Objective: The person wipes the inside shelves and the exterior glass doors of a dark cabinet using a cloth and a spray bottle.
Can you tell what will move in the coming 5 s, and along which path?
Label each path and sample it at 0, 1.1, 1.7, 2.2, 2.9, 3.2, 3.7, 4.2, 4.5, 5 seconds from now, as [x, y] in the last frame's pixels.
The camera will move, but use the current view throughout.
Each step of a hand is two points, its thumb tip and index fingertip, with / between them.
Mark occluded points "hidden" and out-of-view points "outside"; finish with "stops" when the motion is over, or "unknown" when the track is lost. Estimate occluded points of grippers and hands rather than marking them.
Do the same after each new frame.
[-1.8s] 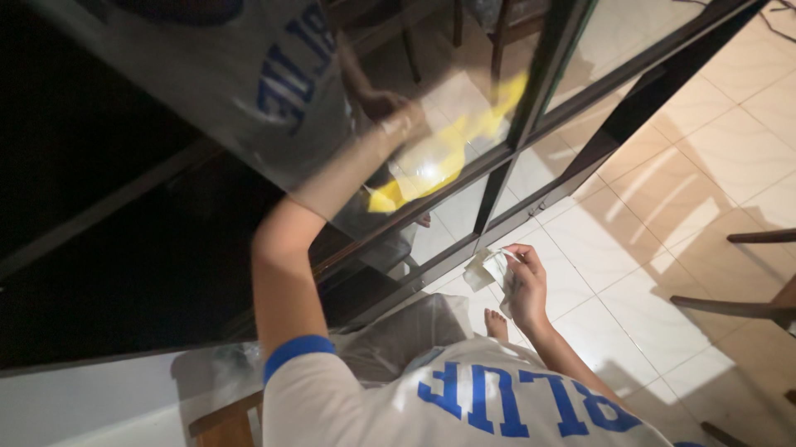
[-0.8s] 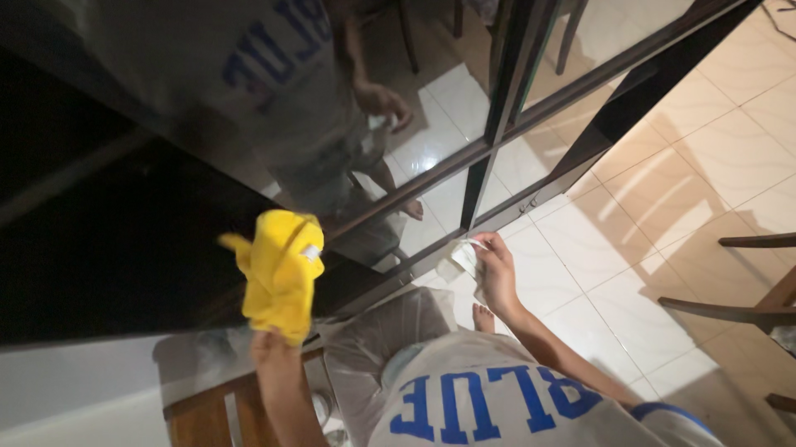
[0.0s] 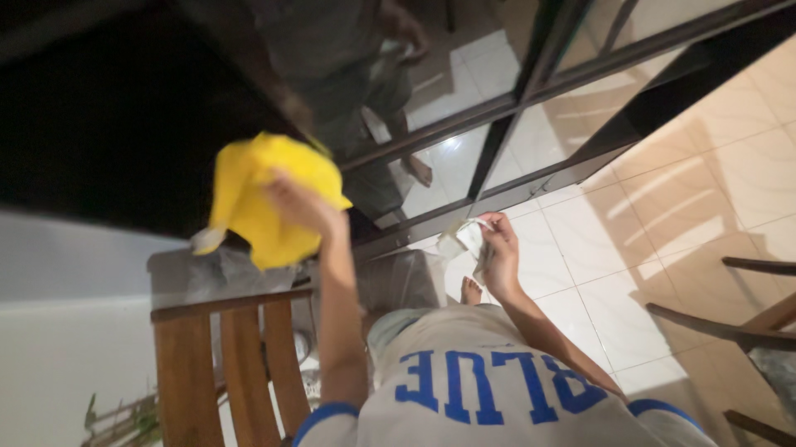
yellow cloth: [274, 199] [278, 205] [279, 204] [239, 271] [279, 252] [281, 243] [309, 282] [290, 342] [285, 363] [221, 396]
crumpled white wipe: [465, 241] [378, 269] [361, 273] [383, 276] [398, 298] [392, 306] [413, 316] [419, 322] [435, 317] [310, 344]
left hand: [296, 181]/[275, 178] [299, 184]/[279, 178] [307, 193]/[298, 180] [225, 286]/[221, 275] [264, 253]/[262, 246] [276, 240]/[271, 233] [283, 299]/[279, 289] [277, 345]/[275, 334] [248, 381]/[248, 374] [228, 373]/[228, 377]
right hand: [486, 233]/[481, 220] [391, 254]/[385, 245] [375, 254]/[368, 246] [397, 255]/[389, 249] [408, 277]/[399, 271] [402, 286]/[394, 280] [430, 298]/[423, 292] [436, 312]/[429, 301] [448, 301]/[439, 287] [312, 355]/[295, 311]

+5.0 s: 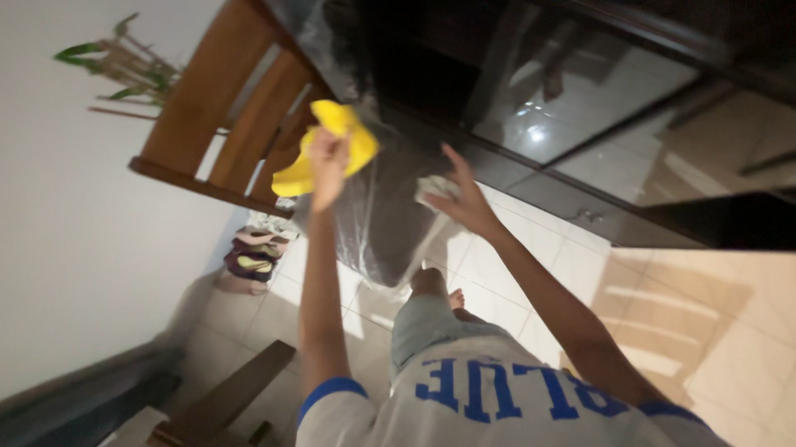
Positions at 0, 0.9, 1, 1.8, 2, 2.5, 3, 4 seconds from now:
yellow cloth: [326, 147] [347, 60] [348, 65] [313, 158] [294, 178] [326, 191] [291, 171] [377, 172]
wooden chair with plastic-covered seat: [336, 184] [348, 122] [344, 111] [333, 186] [316, 191] [309, 199] [299, 188] [307, 195]
left hand: [347, 135]/[344, 138] [238, 128]/[202, 136] [232, 128]/[205, 135] [209, 249]/[199, 261] [221, 243]/[199, 246] [230, 203]/[217, 220] [224, 196]/[217, 212] [357, 177]/[344, 180]
right hand: [431, 201]/[449, 150] [345, 63]/[349, 30] [339, 54]/[354, 5] [287, 156]/[277, 106] [268, 176]/[265, 137] [292, 181]/[287, 165] [280, 169]/[277, 140] [371, 172]/[366, 161]

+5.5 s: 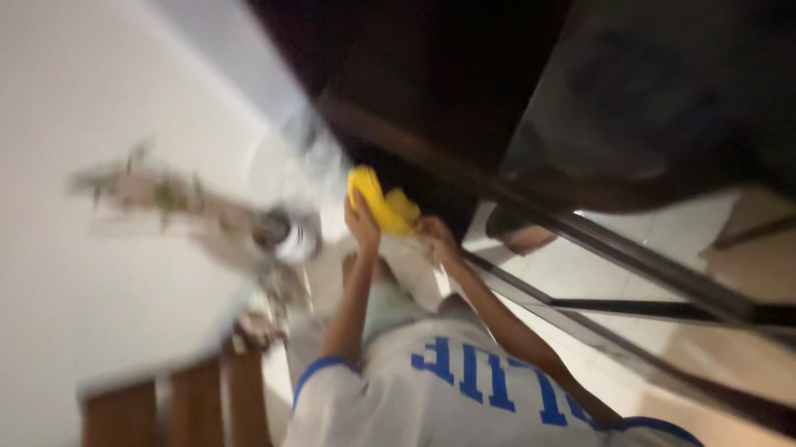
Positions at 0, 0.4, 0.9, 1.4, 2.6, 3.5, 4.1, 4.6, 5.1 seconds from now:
yellow cloth: [381, 204] [401, 145] [395, 124] [369, 153] [319, 171] [319, 178] [316, 177] [315, 177] [303, 166]
crumpled white wipe: [424, 236] [424, 189] [460, 160] [479, 112] [448, 176] [440, 186] [448, 192] [447, 193] [453, 205]
left hand: [358, 193]/[364, 192] [385, 141]/[390, 142] [377, 101]/[390, 93] [351, 131]/[363, 122] [306, 143]/[317, 142] [304, 146]/[315, 143] [301, 148]/[314, 145] [299, 147]/[313, 143] [283, 136]/[300, 130]
right hand: [417, 231]/[419, 218] [433, 195]/[443, 181] [473, 163]/[486, 155] [493, 112]/[508, 112] [439, 183]/[462, 168] [435, 192]/[455, 175] [445, 197]/[462, 184] [443, 198]/[458, 185] [454, 208]/[468, 198]

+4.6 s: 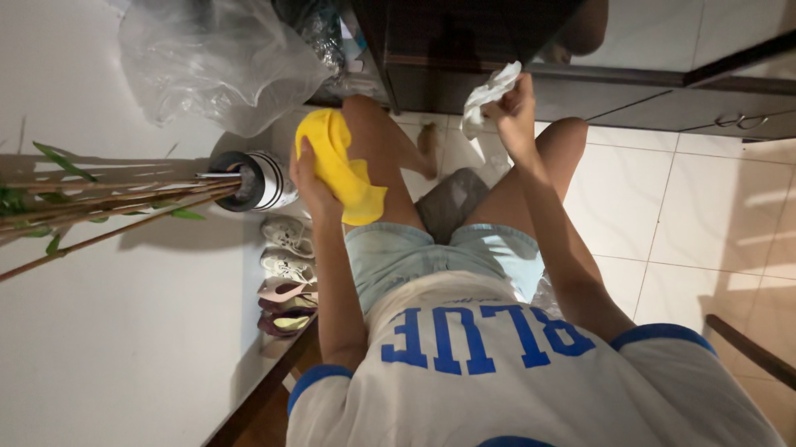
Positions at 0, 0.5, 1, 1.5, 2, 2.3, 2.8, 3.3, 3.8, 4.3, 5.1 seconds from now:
yellow cloth: [338, 165] [321, 162] [321, 183] [341, 179] [416, 79] [408, 75] [406, 80] [394, 78] [389, 79] [380, 66] [346, 75]
crumpled white wipe: [489, 97] [496, 105] [454, 110] [472, 113] [540, 1] outside outside outside outside outside outside
left hand: [303, 142]/[313, 127] [280, 142]/[292, 121] [284, 157]/[300, 134] [308, 142]/[326, 126] [372, 82]/[383, 54] [374, 83]/[389, 68] [373, 86]/[378, 54] [360, 88]/[361, 55] [357, 87]/[357, 53] [367, 77]/[350, 64] [327, 94]/[305, 73]
right hand: [487, 105]/[500, 80] [499, 108]/[512, 87] [454, 121]/[458, 74] [473, 100]/[483, 94] outside outside outside outside outside outside outside

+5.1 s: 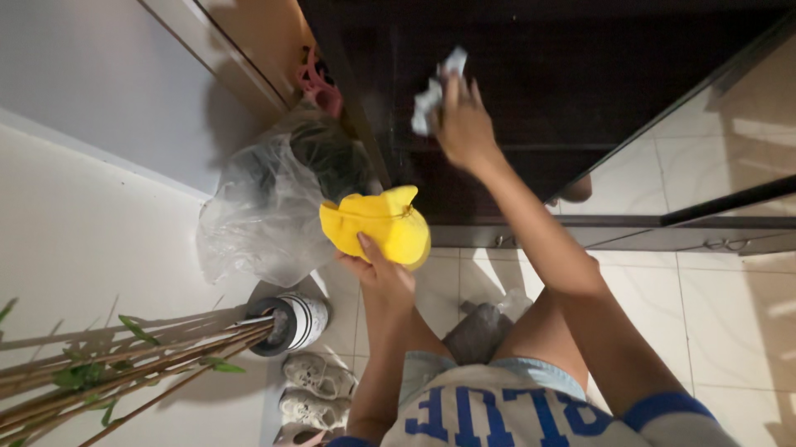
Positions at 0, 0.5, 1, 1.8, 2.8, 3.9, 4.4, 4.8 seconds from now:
yellow cloth: [378, 226] [370, 230] [371, 239] [382, 239] [388, 279] stops
crumpled white wipe: [437, 92] [390, 110] [380, 114] [405, 91] [394, 84] hidden [398, 45] [397, 37]
left hand: [365, 240]/[349, 226] [392, 257]/[351, 240] [396, 267]/[354, 247] [385, 256]/[363, 243] [386, 298]/[363, 285] [374, 292]/[363, 280] [367, 276]/[367, 268] [368, 278]/[372, 270]
right hand: [429, 115]/[447, 75] [391, 134]/[392, 115] [385, 144]/[390, 123] [416, 99]/[414, 87] [397, 100]/[399, 87] outside [405, 47]/[401, 46] outside

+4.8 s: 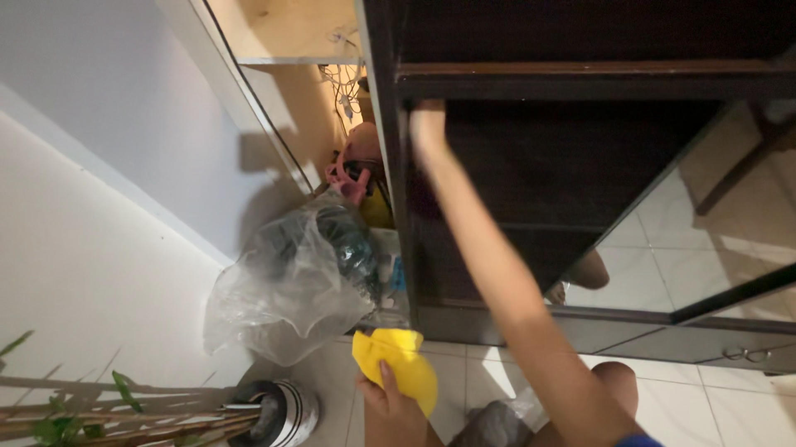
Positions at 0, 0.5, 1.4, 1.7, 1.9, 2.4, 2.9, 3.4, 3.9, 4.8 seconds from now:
yellow cloth: [397, 365] [396, 359] [408, 355] [408, 363] [411, 358] [407, 355] [419, 357] [420, 355] [423, 349] [392, 326]
crumpled white wipe: [419, 138] [418, 131] [423, 149] [459, 193] [570, 178] [432, 178] [461, 180] [483, 143] [533, 180] [426, 156]
left hand: [379, 364]/[382, 355] [384, 360]/[383, 349] [395, 365]/[387, 350] [398, 364]/[389, 351] [400, 365]/[392, 349] [393, 364]/[388, 352] [408, 355]/[406, 333] [411, 360]/[407, 336] [411, 355]/[402, 341] [410, 332]/[407, 325]
right hand: [430, 81]/[409, 83] [424, 127]/[418, 127] [421, 159]/[423, 148] [485, 201]/[469, 204] [545, 181]/[565, 175] [453, 211]/[449, 186] [472, 207]/[479, 185] [468, 177]/[480, 163] [523, 202]/[539, 181] [438, 179]/[441, 157]

